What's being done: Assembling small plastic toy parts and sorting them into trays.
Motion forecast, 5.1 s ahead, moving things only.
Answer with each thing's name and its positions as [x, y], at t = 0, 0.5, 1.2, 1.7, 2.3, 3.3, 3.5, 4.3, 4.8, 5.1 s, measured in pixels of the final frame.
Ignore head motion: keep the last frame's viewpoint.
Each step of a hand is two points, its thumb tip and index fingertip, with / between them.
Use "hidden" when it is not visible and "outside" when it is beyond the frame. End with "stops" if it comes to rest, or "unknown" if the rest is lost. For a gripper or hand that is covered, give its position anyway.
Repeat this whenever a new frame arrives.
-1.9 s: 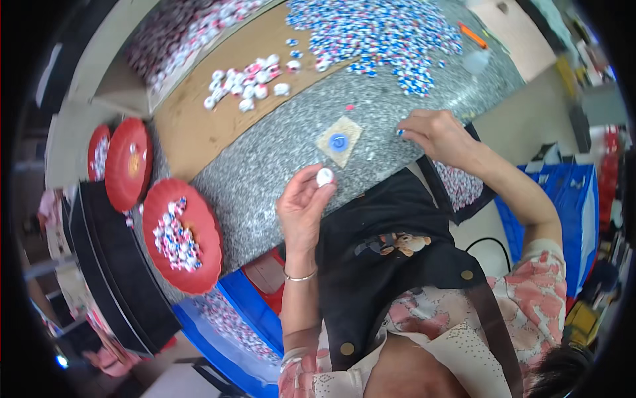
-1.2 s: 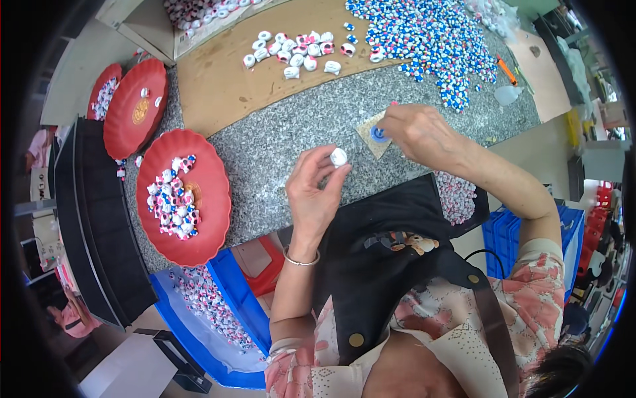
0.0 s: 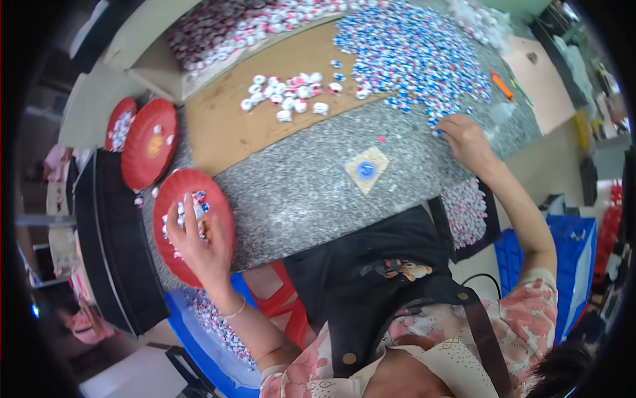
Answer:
white and pink toy head: [321, 108] [323, 145] [326, 202] [339, 187] [364, 205] hidden hidden hidden hidden hidden
small blue toy body: [438, 131] [417, 145] [381, 168] [365, 167] [372, 204] hidden hidden hidden hidden hidden
white and pink toy head: hidden hidden [305, 118] [305, 118] [305, 118] [310, 143] [311, 149] [326, 194] [341, 189] [366, 197]
small blue toy body: hidden hidden hidden hidden hidden [409, 148] [415, 148] [366, 167] [370, 166] [377, 190]
left hand: [205, 215]/[189, 198] [324, 108]/[325, 96] [327, 212]/[322, 191] [346, 196]/[334, 178] [364, 207]/[376, 195] [312, 117]/[306, 110] [321, 152]/[317, 140] [337, 202]/[327, 178] [349, 195]/[339, 178] [368, 204]/[370, 182]
right hand: [447, 134]/[440, 127] [432, 138]/[421, 127] [391, 169]/[388, 163] [379, 172]/[375, 169] [375, 207]/[372, 204] [414, 152]/[406, 144] [420, 152]/[415, 145] [382, 166]/[374, 163] [377, 170]/[373, 162] [381, 192]/[374, 186]

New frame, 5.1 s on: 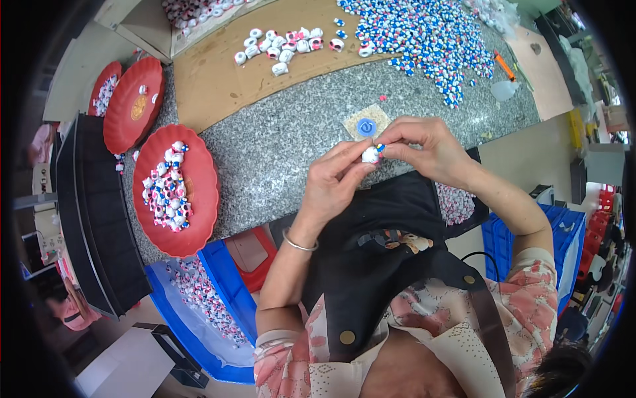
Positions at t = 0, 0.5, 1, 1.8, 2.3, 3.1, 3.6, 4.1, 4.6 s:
white and pink toy head: [370, 155] [329, 157] hidden hidden hidden hidden hidden hidden hidden
small blue toy body: [381, 149] [339, 154] hidden hidden hidden hidden hidden hidden hidden
white and pink toy head: [280, 69] [280, 69] [280, 69] [319, 163] [320, 156] [366, 163] hidden hidden hidden
small blue toy body: hidden hidden [447, 114] [405, 118] [365, 129] [374, 163] hidden hidden hidden
white and pink toy head: [240, 58] [240, 58] [240, 58] [240, 58] [240, 58] [240, 58] [240, 58] [234, 63] [327, 162]
small blue toy body: hidden hidden hidden hidden hidden hidden [441, 105] [433, 104] [399, 125]
left hand: [369, 164]/[373, 140] [333, 166]/[333, 149] [284, 90]/[275, 81] [326, 176]/[318, 152] [329, 166]/[317, 147] [368, 168]/[378, 158] [185, 160]/[167, 142] [239, 66]/[233, 61] [329, 173]/[327, 146]
right hand: [386, 152]/[378, 145] [405, 144]/[396, 132] [449, 119]/[448, 111] [411, 122]/[409, 116] [387, 133]/[380, 130] [380, 165]/[373, 159] [448, 110]/[446, 99] [438, 113]/[435, 103] [405, 129]/[403, 123]

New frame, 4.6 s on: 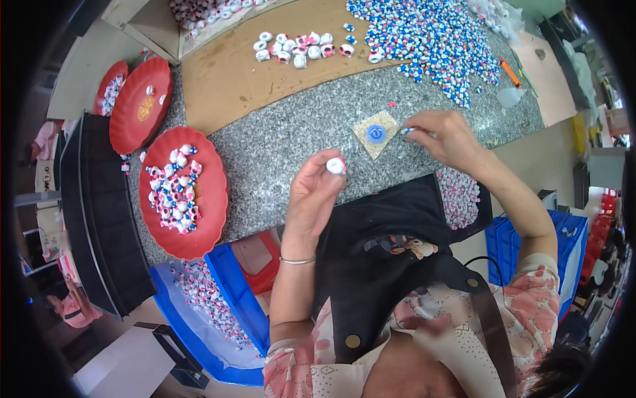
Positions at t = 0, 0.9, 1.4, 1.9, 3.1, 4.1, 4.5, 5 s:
white and pink toy head: [336, 166] [340, 147] [374, 157] [336, 167] hidden hidden hidden hidden
small blue toy body: [406, 130] [393, 142] [384, 150] [346, 165] hidden hidden hidden hidden
white and pink toy head: hidden hidden hidden hidden [309, 113] [339, 162] [340, 164] [346, 152]
small blue toy body: hidden hidden hidden hidden hidden [418, 134] [375, 133] [378, 130]
left hand: [338, 177]/[336, 150] [339, 158]/[328, 138] [369, 165]/[368, 141] [331, 173]/[337, 157] [304, 116]/[306, 99] [340, 173]/[335, 150] [342, 170]/[340, 147] [351, 163]/[345, 141]
right hand: [413, 135]/[411, 128] [378, 130]/[377, 122] [389, 157]/[383, 146] [368, 158]/[360, 152] [389, 64]/[377, 58] [424, 140]/[419, 131] [391, 133]/[382, 128] [388, 135]/[383, 127]

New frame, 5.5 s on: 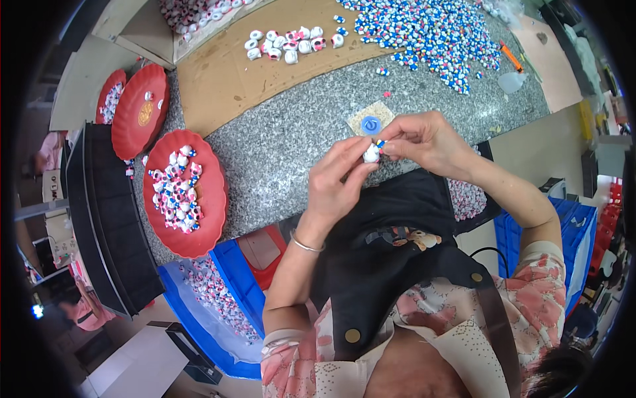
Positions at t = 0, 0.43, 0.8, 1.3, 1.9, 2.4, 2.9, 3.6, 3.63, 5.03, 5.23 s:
white and pink toy head: [372, 154] [364, 158] [355, 149] [170, 93] hidden hidden hidden hidden hidden hidden hidden
small blue toy body: [380, 144] [371, 156] [361, 147] [175, 86] hidden hidden hidden hidden hidden hidden hidden
white and pink toy head: [338, 40] [338, 40] [338, 40] [338, 40] [338, 40] [338, 40] [341, 38] [340, 155] [340, 155] [379, 147] [377, 159]
small blue toy body: hidden hidden hidden hidden hidden hidden hidden [411, 115] [415, 116] [388, 141] [387, 156]
left hand: [367, 163]/[363, 138] [357, 158]/[372, 143] [339, 146]/[365, 130] [170, 96]/[172, 89] [102, 107]/[106, 102] [269, 147]/[273, 139] [337, 41]/[334, 32] [345, 164]/[344, 142] [346, 165]/[344, 143] [378, 155]/[372, 133] [376, 164]/[383, 143]
right hand: [385, 150]/[378, 144] [376, 159]/[367, 153] [377, 148]/[356, 138] [430, 117]/[423, 111] [465, 129]/[460, 124] [394, 77]/[390, 70] [428, 107]/[417, 99] [420, 123]/[413, 115] [420, 121]/[413, 113] [393, 144]/[384, 139] [394, 159]/[386, 150]

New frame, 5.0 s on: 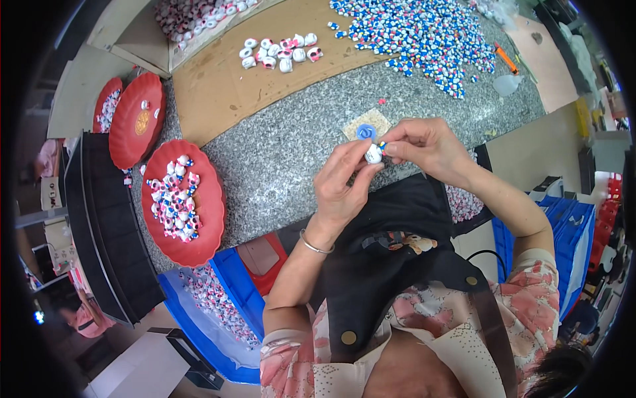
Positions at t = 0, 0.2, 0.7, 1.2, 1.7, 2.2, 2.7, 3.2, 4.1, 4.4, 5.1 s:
white and pink toy head: [374, 154] [372, 166] [331, 161] hidden hidden hidden hidden hidden hidden hidden hidden
small blue toy body: [383, 147] [382, 163] [342, 157] hidden hidden hidden hidden hidden hidden hidden hidden
white and pink toy head: [315, 54] [315, 54] [315, 54] [315, 54] [320, 104] [327, 165] [331, 168] [347, 150] [355, 166] hidden hidden
small blue toy body: hidden hidden hidden hidden [417, 120] [393, 125] [366, 131] [371, 124] [362, 164] hidden hidden
small blue toy body: hidden hidden hidden hidden hidden hidden hidden hidden hidden [392, 62] [427, 121]
left hand: [373, 162]/[367, 140] [371, 170]/[378, 150] [319, 166]/[326, 154] [269, 113]/[262, 99] [318, 59]/[321, 51] [327, 171]/[329, 151] [332, 176]/[332, 153] [357, 161]/[348, 140] [344, 166]/[357, 154] [187, 190]/[167, 175] [304, 51]/[306, 44]
right hand: [387, 151]/[379, 146] [389, 165]/[380, 156] [375, 150]/[365, 141] [365, 50]/[358, 45] [425, 123]/[416, 117] [424, 133]/[420, 127] [380, 130]/[374, 125] [378, 129]/[372, 119] [367, 167]/[359, 161] [401, 67]/[397, 62] [434, 124]/[427, 118]

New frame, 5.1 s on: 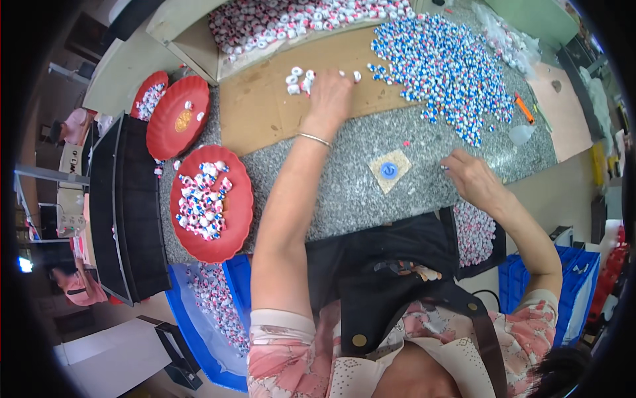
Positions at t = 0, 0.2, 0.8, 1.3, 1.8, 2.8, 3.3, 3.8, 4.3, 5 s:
white and pink toy head: hidden [352, 112] [344, 196] [382, 184] [378, 206] hidden hidden hidden hidden hidden
small blue toy body: [444, 166] [445, 169] [388, 171] [394, 177] [387, 205] hidden hidden hidden hidden hidden
white and pink toy head: hidden hidden [327, 99] [327, 99] [327, 99] [339, 159] [345, 193] [349, 184] [373, 184] [363, 199]
small blue toy body: hidden hidden hidden hidden hidden hidden [428, 165] [389, 169] [394, 174] [373, 199]
left hand: [344, 88]/[347, 82] [353, 118]/[356, 104] [349, 209]/[346, 184] [382, 193]/[378, 174] [374, 204]/[388, 194] [332, 102]/[331, 91] [342, 197]/[342, 178] [355, 197]/[349, 172] [378, 195]/[371, 176] [352, 202]/[360, 190]
right hand: [451, 170]/[445, 163] [450, 170]/[445, 165] [407, 170]/[402, 169] [401, 177]/[397, 175] [389, 209]/[387, 203] [446, 156]/[427, 145] [432, 171]/[429, 164] [402, 172]/[400, 170] [399, 175]/[395, 172] [385, 194]/[379, 186]

